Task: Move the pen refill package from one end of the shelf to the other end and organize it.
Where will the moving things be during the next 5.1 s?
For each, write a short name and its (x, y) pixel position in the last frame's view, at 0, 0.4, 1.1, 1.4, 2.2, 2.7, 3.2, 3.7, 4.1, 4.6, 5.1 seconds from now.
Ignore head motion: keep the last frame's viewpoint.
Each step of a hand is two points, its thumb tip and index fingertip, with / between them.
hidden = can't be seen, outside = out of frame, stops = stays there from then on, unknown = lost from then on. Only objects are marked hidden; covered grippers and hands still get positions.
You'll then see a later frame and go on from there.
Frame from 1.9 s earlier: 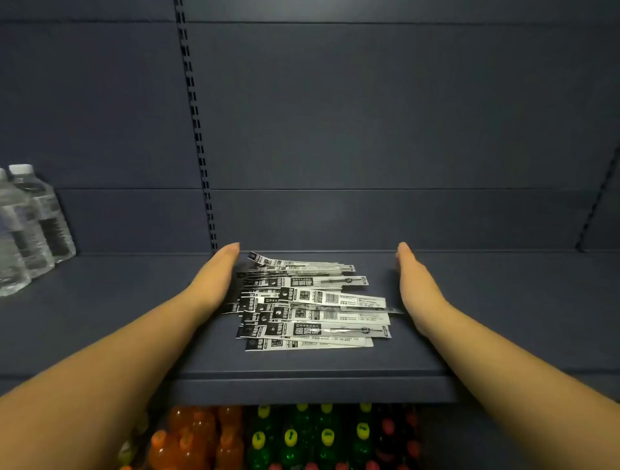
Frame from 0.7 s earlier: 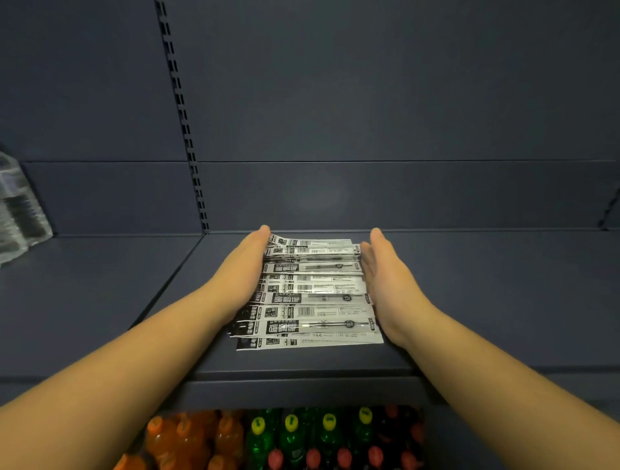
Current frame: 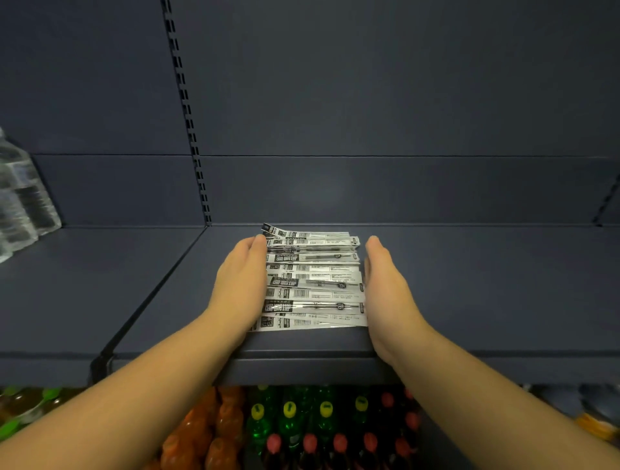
bundle of pen refill packets: (310, 302) (310, 301) (309, 275) (313, 273) (334, 274) (435, 324) outside outside outside outside outside
left hand: (257, 233)/(273, 241) (318, 327)/(324, 254) (300, 291)/(305, 280) (305, 286)/(306, 275) (355, 287)/(342, 284) (495, 326)/(461, 332) outside unknown
right hand: (368, 237)/(355, 236) (378, 293)/(389, 248) (436, 341)/(440, 300) (443, 347)/(446, 307) (446, 365)/(456, 326) (589, 468)/(608, 412) outside unknown

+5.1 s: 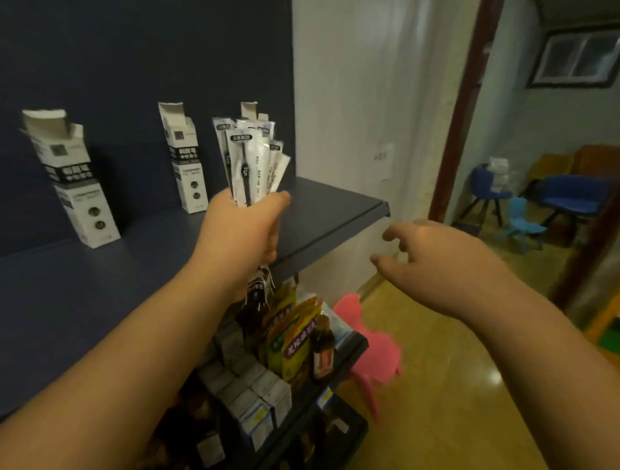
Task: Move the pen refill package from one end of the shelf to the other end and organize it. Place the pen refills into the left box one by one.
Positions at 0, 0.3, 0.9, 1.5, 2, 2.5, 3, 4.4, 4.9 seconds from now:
bundle of pen refill packets: (254, 205) (220, 195) (140, 196) (190, 237) (191, 251) stops
open white refill box: (76, 183) (76, 183) (76, 183) (76, 183) (76, 183) (76, 183) (76, 183) (120, 183) (111, 183)
pair of pen refill packets: hidden hidden hidden hidden hidden hidden (193, 253) (192, 237) (188, 229)
left hand: (284, 197)/(275, 198) (247, 184)/(241, 188) (173, 192)/(165, 198) (222, 237)/(204, 224) (225, 237)/(205, 218) (200, 223)/(185, 212) (99, 167)/(86, 187) (133, 205)/(106, 175) (132, 201)/(97, 176)
right hand: (367, 250)/(377, 230) (318, 224)/(324, 211) (248, 203)/(249, 193) (247, 202)/(242, 194) (229, 204)/(221, 197) (201, 201)/(192, 195) (169, 195)/(166, 193) (190, 230)/(188, 231) (190, 224)/(200, 228)

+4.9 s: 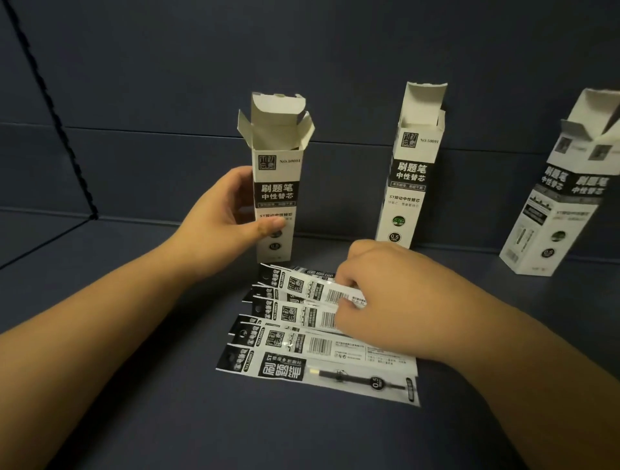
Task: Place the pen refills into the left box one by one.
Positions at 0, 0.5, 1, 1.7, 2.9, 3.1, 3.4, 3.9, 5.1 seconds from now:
open white refill box: (276, 189) (284, 186) (287, 194) (296, 196) (305, 206) (304, 201) (307, 200) (305, 199) (301, 193)
pair of pen refill packets: (334, 296) (343, 245) (388, 191) (475, 119) (354, 189) (336, 202) (324, 191) (318, 187) hidden
pair of pen refill packets: hidden (333, 318) (333, 318) (333, 318) (333, 318) (333, 318) (333, 318) (333, 318) (348, 268)
left hand: (283, 223)/(273, 175) (285, 227)/(279, 179) (285, 227)/(278, 172) (293, 230)/(290, 174) (304, 244)/(306, 188) (304, 243)/(303, 187) (301, 235)/(299, 182) (296, 234)/(294, 179) (290, 233)/(288, 174)
right hand: (333, 296)/(349, 305) (341, 251)/(336, 256) (368, 193)/(351, 198) (437, 122)/(419, 125) (339, 193)/(326, 176) (350, 177)/(336, 168) (368, 178)/(358, 173) (323, 314)/(317, 278) (347, 279)/(341, 289)

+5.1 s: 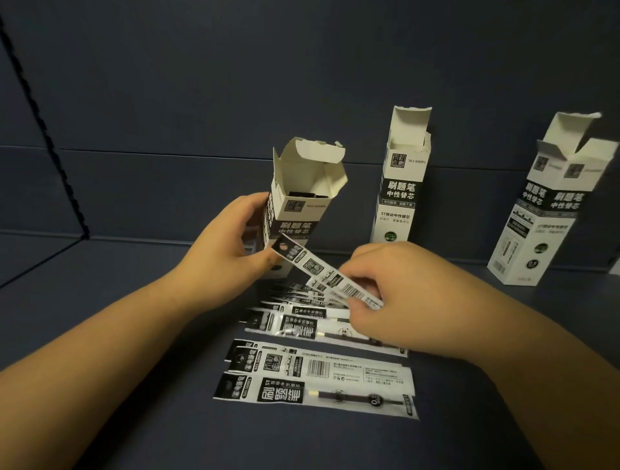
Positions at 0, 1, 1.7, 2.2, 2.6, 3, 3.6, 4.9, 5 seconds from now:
open white refill box: (295, 213) (294, 211) (289, 210) (292, 212) (295, 214) (291, 221) (303, 224) stops
pair of pen refill packets: (344, 288) (344, 261) (346, 259) (360, 225) (403, 199) (435, 171) (452, 171) (360, 207) (355, 209)
left hand: (285, 252)/(283, 195) (292, 248)/(284, 197) (285, 246)/(279, 196) (287, 247)/(281, 195) (292, 250)/(287, 197) (291, 252)/(290, 197) (297, 258)/(296, 208) (303, 264)/(304, 210) (303, 263)/(304, 210)
right hand: (343, 297)/(337, 307) (338, 281)/(330, 250) (344, 285)/(323, 254) (353, 254)/(338, 238) (373, 214)/(359, 212) (401, 172)/(378, 152) (398, 188)/(389, 184) (331, 226)/(334, 218) (341, 220)/(335, 196)

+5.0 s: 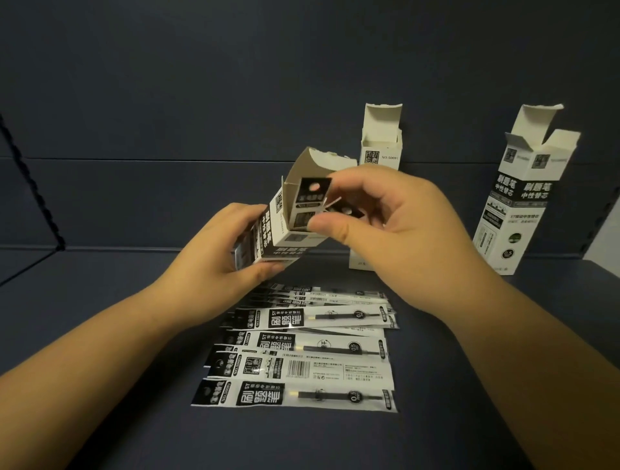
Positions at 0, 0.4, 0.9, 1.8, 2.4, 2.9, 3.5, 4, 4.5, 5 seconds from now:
open white refill box: (283, 223) (283, 225) (283, 220) (277, 221) (276, 220) (275, 221) (275, 220) (277, 220) (275, 218) (271, 216)
pair of pen refill packets: (318, 207) (301, 223) (304, 218) (288, 201) (287, 201) (285, 201) (285, 200) (287, 201) (285, 198) (281, 195)
pair of pen refill packets: hidden hidden hidden hidden hidden (320, 303) (320, 305) (319, 301) (327, 282) (342, 229)
left hand: (281, 264)/(280, 211) (281, 265)/(279, 211) (279, 263)/(277, 210) (270, 255)/(264, 199) (271, 257)/(266, 200) (270, 257)/(266, 200) (270, 255)/(265, 198) stops
right hand: (310, 219)/(303, 195) (314, 217)/(295, 205) (331, 198)/(318, 193) (309, 323)/(308, 316) (309, 309)/(307, 292) (334, 303)/(326, 308) (328, 297)/(317, 297) (339, 299)/(335, 306) (324, 285)/(314, 281) (338, 250)/(325, 238)

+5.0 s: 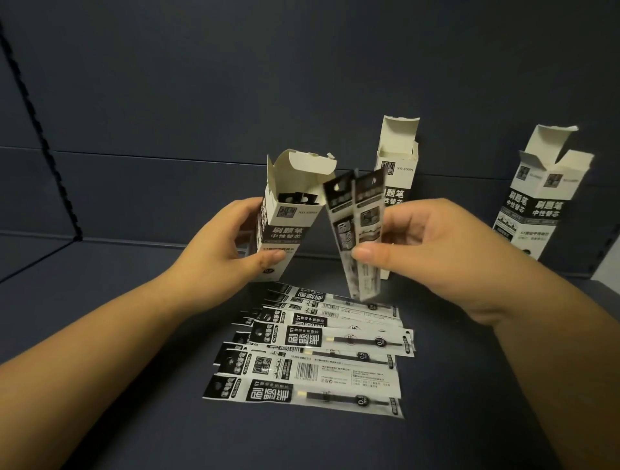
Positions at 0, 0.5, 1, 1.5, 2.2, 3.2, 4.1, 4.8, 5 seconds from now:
open white refill box: (287, 219) (289, 221) (292, 227) (293, 225) (295, 227) (299, 232) (301, 229) (296, 227) (295, 226)
pair of pen refill packets: (358, 235) (376, 200) (445, 133) (468, 125) (392, 174) (320, 234) (313, 220) stops
pen refill packet with black label: (331, 338) (331, 338) (331, 338) (331, 338) (331, 338) (331, 338) (331, 338) (338, 327) (339, 322)
left hand: (280, 253)/(278, 202) (282, 255)/(281, 201) (287, 258)/(284, 210) (292, 266)/(292, 214) (293, 267)/(294, 215) (293, 269)/(294, 216) (289, 264)/(290, 215) (288, 263)/(287, 213) (287, 262)/(286, 211)
right hand: (353, 255)/(341, 243) (363, 217)/(353, 198) (415, 162)/(410, 149) (422, 155)/(421, 144) (365, 193)/(362, 193) (332, 227)/(323, 227) (320, 320)/(326, 271) (338, 328)/(340, 332) (342, 320)/(346, 332)

